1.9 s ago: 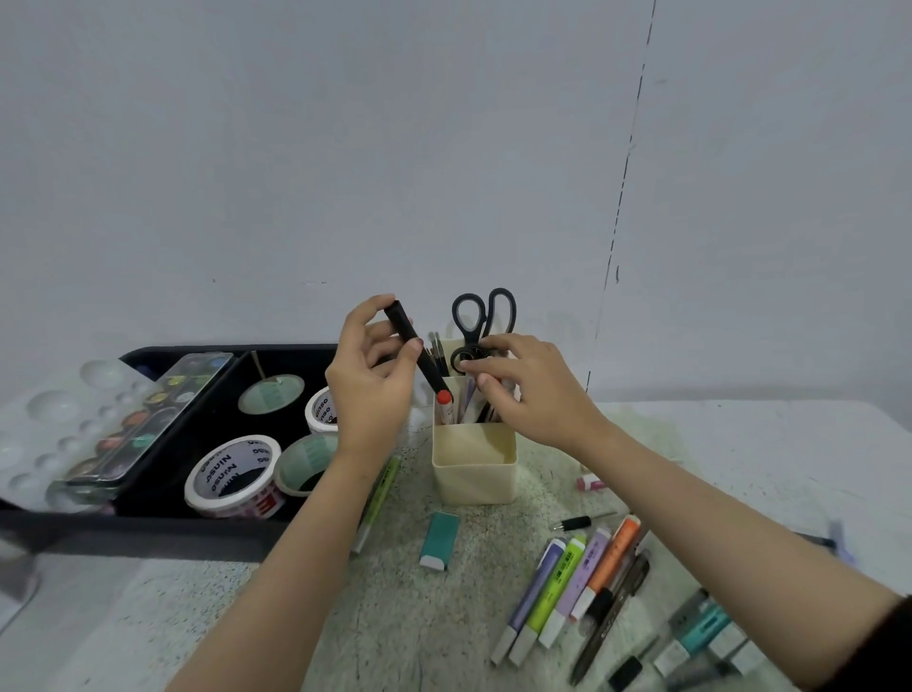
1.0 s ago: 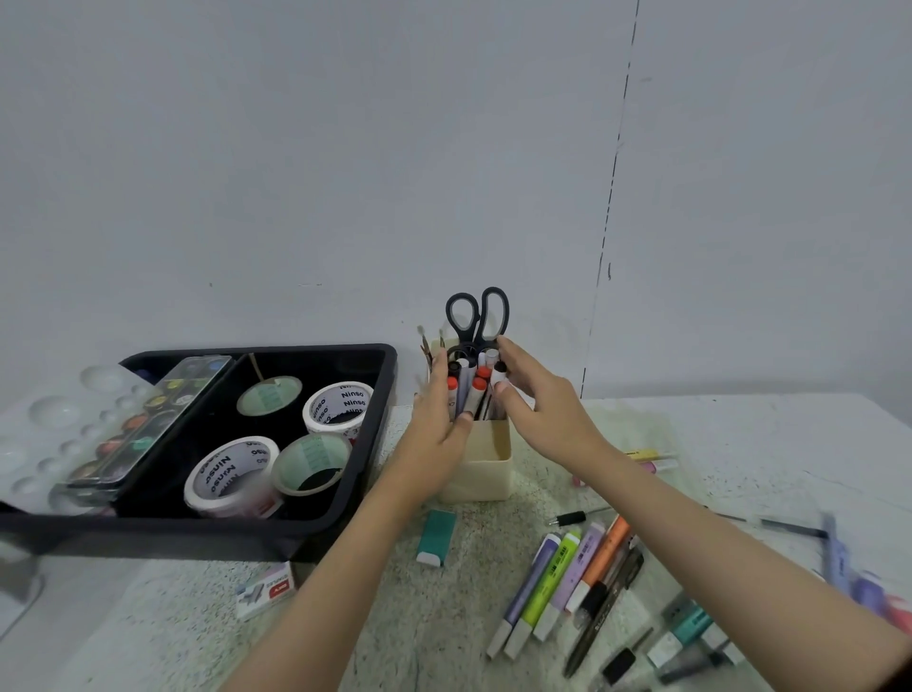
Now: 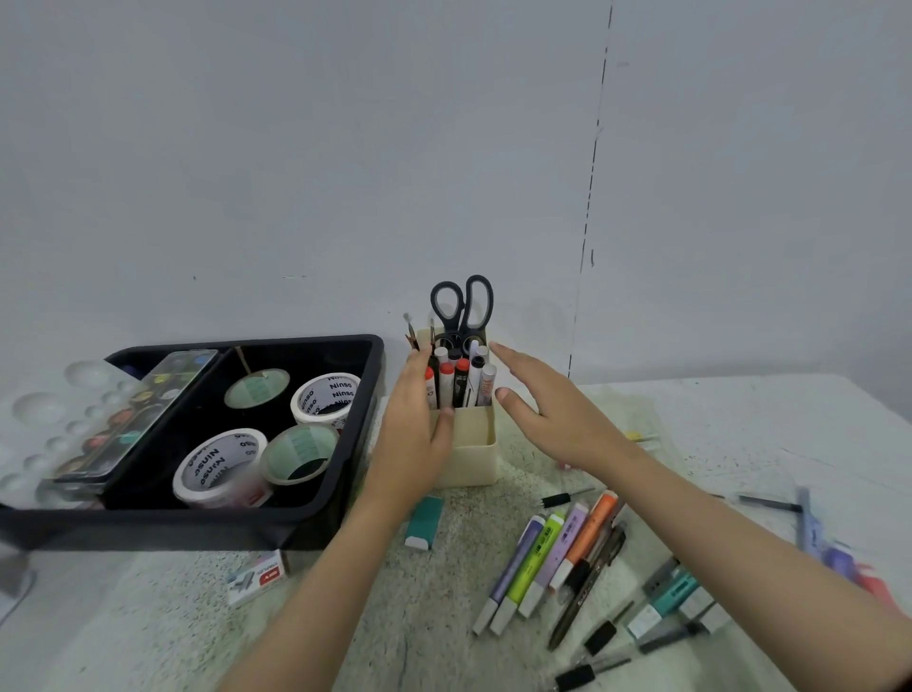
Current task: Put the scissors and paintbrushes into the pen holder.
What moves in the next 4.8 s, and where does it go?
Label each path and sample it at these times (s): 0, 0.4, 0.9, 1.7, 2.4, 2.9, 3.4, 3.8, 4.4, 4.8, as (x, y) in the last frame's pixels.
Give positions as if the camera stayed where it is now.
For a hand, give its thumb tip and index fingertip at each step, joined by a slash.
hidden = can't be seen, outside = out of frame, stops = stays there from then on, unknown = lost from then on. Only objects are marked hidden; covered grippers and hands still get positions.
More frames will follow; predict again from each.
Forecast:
clear pen with black cap: (569, 495) (569, 495) (591, 490) (608, 437) (509, 467) (558, 477) (524, 485) (561, 491) (561, 481) (544, 480)
clear pen with black cap: (594, 548) (594, 548) (594, 548) (594, 548) (599, 555) (633, 499) (545, 490) (585, 496) (572, 489) (564, 484)
dark brown retractable pen: (587, 586) (587, 586) (587, 586) (587, 586) (587, 586) (587, 586) (588, 582) (625, 510) (581, 482) (572, 477)
clear pen with black cap: (748, 499) (748, 499) (748, 499) (748, 499) (748, 499) (748, 499) (748, 499) (741, 498) (735, 496) (687, 501)
left hand: (448, 403)/(443, 340) (500, 495)/(513, 477) (528, 544)/(544, 529) (590, 453)/(597, 422) (534, 470)/(562, 464) (585, 479)/(621, 485) (551, 482)/(579, 481) (589, 492)/(618, 497) (597, 493)/(622, 492) (586, 483)/(604, 480)
right hand: (499, 385)/(487, 339) (582, 456)/(565, 460) (632, 481)/(614, 464) (623, 405)/(625, 394) (634, 518)/(622, 501) (642, 426)/(635, 430) (632, 559)/(625, 542) (634, 444)/(634, 446) (747, 491)/(740, 490) (687, 487)/(669, 474)

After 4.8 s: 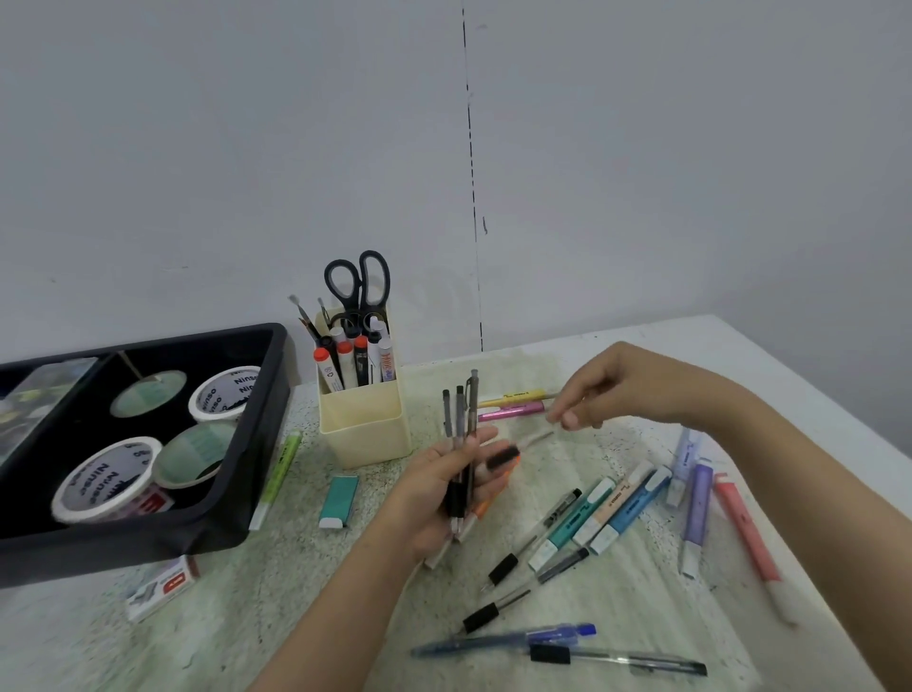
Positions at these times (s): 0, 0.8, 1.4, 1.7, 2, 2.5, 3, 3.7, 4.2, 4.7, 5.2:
clear pen with black cap: (449, 442) (465, 452) (325, 382) (287, 358) (306, 362) hidden hidden hidden hidden hidden hidden
clear pen with black cap: (459, 442) (475, 452) (331, 381) (294, 356) (310, 361) hidden hidden hidden hidden hidden hidden
dark brown retractable pen: (472, 435) (489, 433) (403, 364) (386, 359) (367, 375) hidden hidden hidden hidden hidden hidden
clear pen with black cap: (539, 437) (497, 440) (405, 373) (388, 359) (370, 378) hidden hidden hidden hidden hidden hidden
black-capped pen with printed barrel: (534, 537) (534, 537) (534, 537) (534, 537) (534, 537) (534, 537) (534, 537) (534, 537) (534, 537) (530, 503) (461, 443)
left hand: (481, 438)/(500, 433) (494, 459)/(521, 455) (351, 391)/(375, 377) (295, 357)/(309, 370) (316, 358)/(327, 343) (353, 392)/(351, 365) (370, 419)/(371, 386) (388, 427)/(385, 374) (464, 484)/(475, 470) (526, 520)/(528, 478) (471, 449)/(494, 446)
right hand: (559, 427)/(545, 417) (491, 410)/(492, 401) (421, 328)/(410, 315) (403, 324)/(387, 315) (385, 350)/(360, 342) (386, 383)/(369, 381) (397, 402)/(376, 376) (402, 410)/(382, 375) (569, 487)/(553, 486) (548, 465)/(551, 471) (577, 567)/(567, 545)

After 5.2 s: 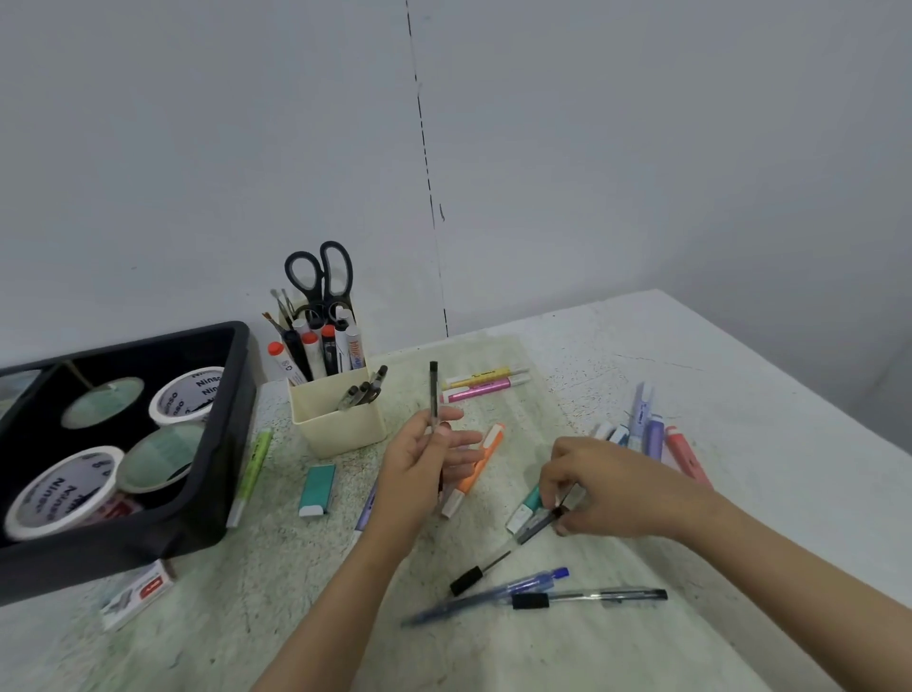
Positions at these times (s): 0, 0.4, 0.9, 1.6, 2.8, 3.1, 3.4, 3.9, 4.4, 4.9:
black-capped pen with printed barrel: (435, 417) (463, 433) (483, 447) (449, 446) (463, 450) (467, 442) (448, 432) (332, 375) (207, 329) (246, 347)
clear pen with black cap: (512, 546) (510, 546) (503, 443) (461, 439) (477, 439) (481, 435) (461, 424) (350, 363) (305, 354) hidden
blue ballpoint pen: (487, 596) (487, 596) (487, 596) (481, 591) (486, 438) (492, 434) (474, 421) (369, 364) (322, 348) (317, 381)
clear pen with black grip: (586, 596) (586, 596) (586, 596) (586, 596) (541, 497) (516, 444) (493, 431) (377, 364) (331, 349) hidden
left hand: (444, 422)/(465, 418) (468, 439)/(493, 434) (491, 463)/(519, 466) (466, 454)/(493, 452) (481, 475)/(507, 457) (484, 470)/(511, 457) (468, 458)/(493, 451) (345, 401)/(371, 387) (222, 336)/(236, 336) (258, 352)/(252, 338)
right hand: (549, 521)/(539, 502) (554, 510)/(539, 505) (520, 396)/(529, 387) (545, 559)/(539, 559) (553, 495)/(550, 486) (515, 435)/(515, 401) (486, 395)/(488, 378) (368, 330)/(366, 324) (314, 317)/(311, 317) (312, 387)/(291, 377)

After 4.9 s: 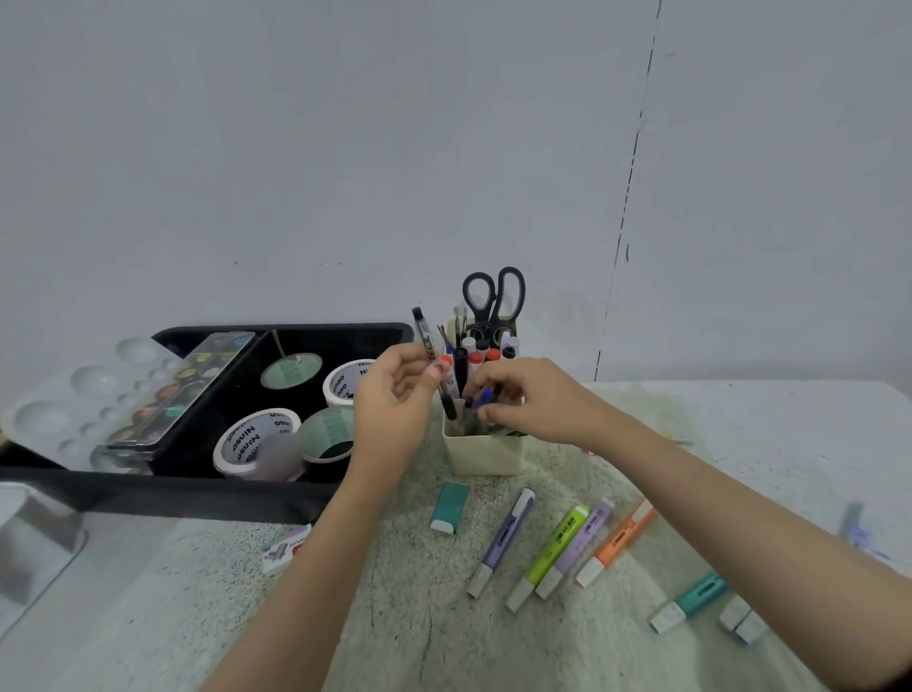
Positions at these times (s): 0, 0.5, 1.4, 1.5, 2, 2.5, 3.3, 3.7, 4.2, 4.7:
blue ballpoint pen: (480, 405) (487, 420) (470, 414) (467, 415) (468, 418) stops
left hand: (438, 366)/(436, 352) (457, 412)/(468, 399) (474, 426)/(494, 409) (471, 427)/(489, 412) (462, 432)/(485, 405) (473, 430)/(497, 395) (436, 423)/(472, 406) (456, 438)/(478, 399) (472, 451)/(460, 397) (466, 477)/(458, 420)
right hand: (475, 411)/(462, 398) (505, 420)/(488, 385) (491, 435)/(487, 419) (490, 429)/(487, 417) (511, 437)/(495, 411) (516, 430)/(496, 412) (516, 431)/(496, 410) (517, 433)/(497, 411) (519, 453)/(529, 399) (513, 480)/(511, 443)

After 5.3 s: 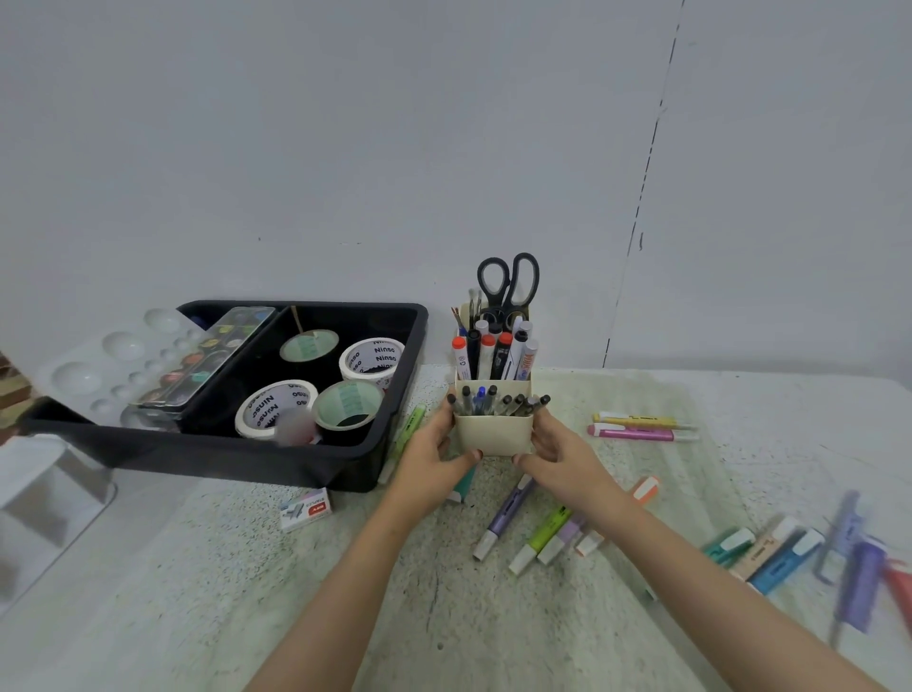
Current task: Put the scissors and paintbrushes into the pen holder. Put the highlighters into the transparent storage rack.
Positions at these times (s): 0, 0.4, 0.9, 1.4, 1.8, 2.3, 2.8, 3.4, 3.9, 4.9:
transparent storage rack: (43, 514) (43, 514) (43, 514) outside outside outside (178, 618) (691, 376) (718, 311) (691, 336)
left hand: (475, 458)/(464, 396) (419, 514)/(423, 465) (106, 544)/(128, 508) outside/(13, 510) outside outside (159, 564)/(176, 479) (616, 393)/(630, 289) (638, 389)/(677, 285) (627, 406)/(658, 313)
right hand: (514, 458)/(523, 398) (508, 489)/(517, 436) (366, 604)/(365, 565) (335, 611)/(340, 576) (278, 633)/(282, 591) (94, 581)/(107, 498) (288, 556)/(259, 481) (761, 356)/(768, 302) (763, 312)/(756, 276) (739, 330)/(723, 301)

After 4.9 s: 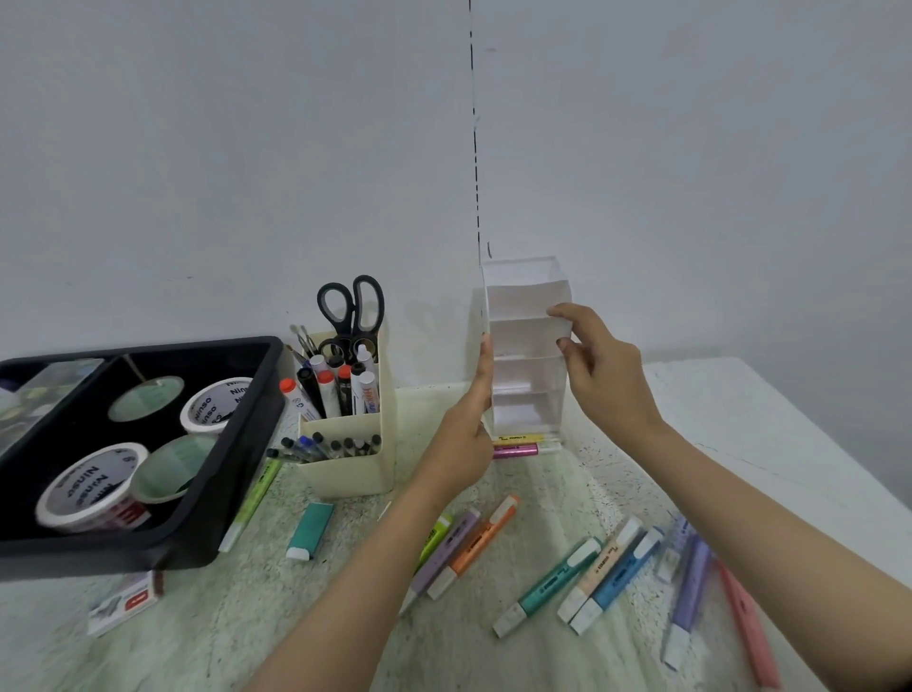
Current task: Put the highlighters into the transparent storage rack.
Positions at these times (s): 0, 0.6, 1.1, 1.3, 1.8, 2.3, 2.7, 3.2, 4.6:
transparent storage rack: (526, 350) (538, 386) stops
orange highlighter: (473, 545) (473, 545) (473, 545) (473, 545) (488, 543) (465, 550) (476, 556) (486, 495) (501, 306)
pink highlighter: (516, 451) (516, 451) (516, 451) (516, 451) (507, 499) (514, 500) (600, 495) (634, 453) (559, 345)
left hand: (478, 427)/(487, 331) (490, 456)/(496, 370) (483, 471)/(495, 383) (490, 470)/(496, 390) (478, 557)/(484, 513) (457, 562)/(468, 539) (471, 553)/(472, 548) (485, 518)/(503, 468) (496, 327)/(500, 235)
right hand: (571, 339)/(552, 311) (580, 380)/(599, 309) (579, 412)/(582, 350) (577, 424)/(589, 361) (551, 521)/(538, 513) (545, 507)/(532, 493) (579, 529)/(580, 463) (625, 454)/(654, 388) (574, 345)/(553, 335)

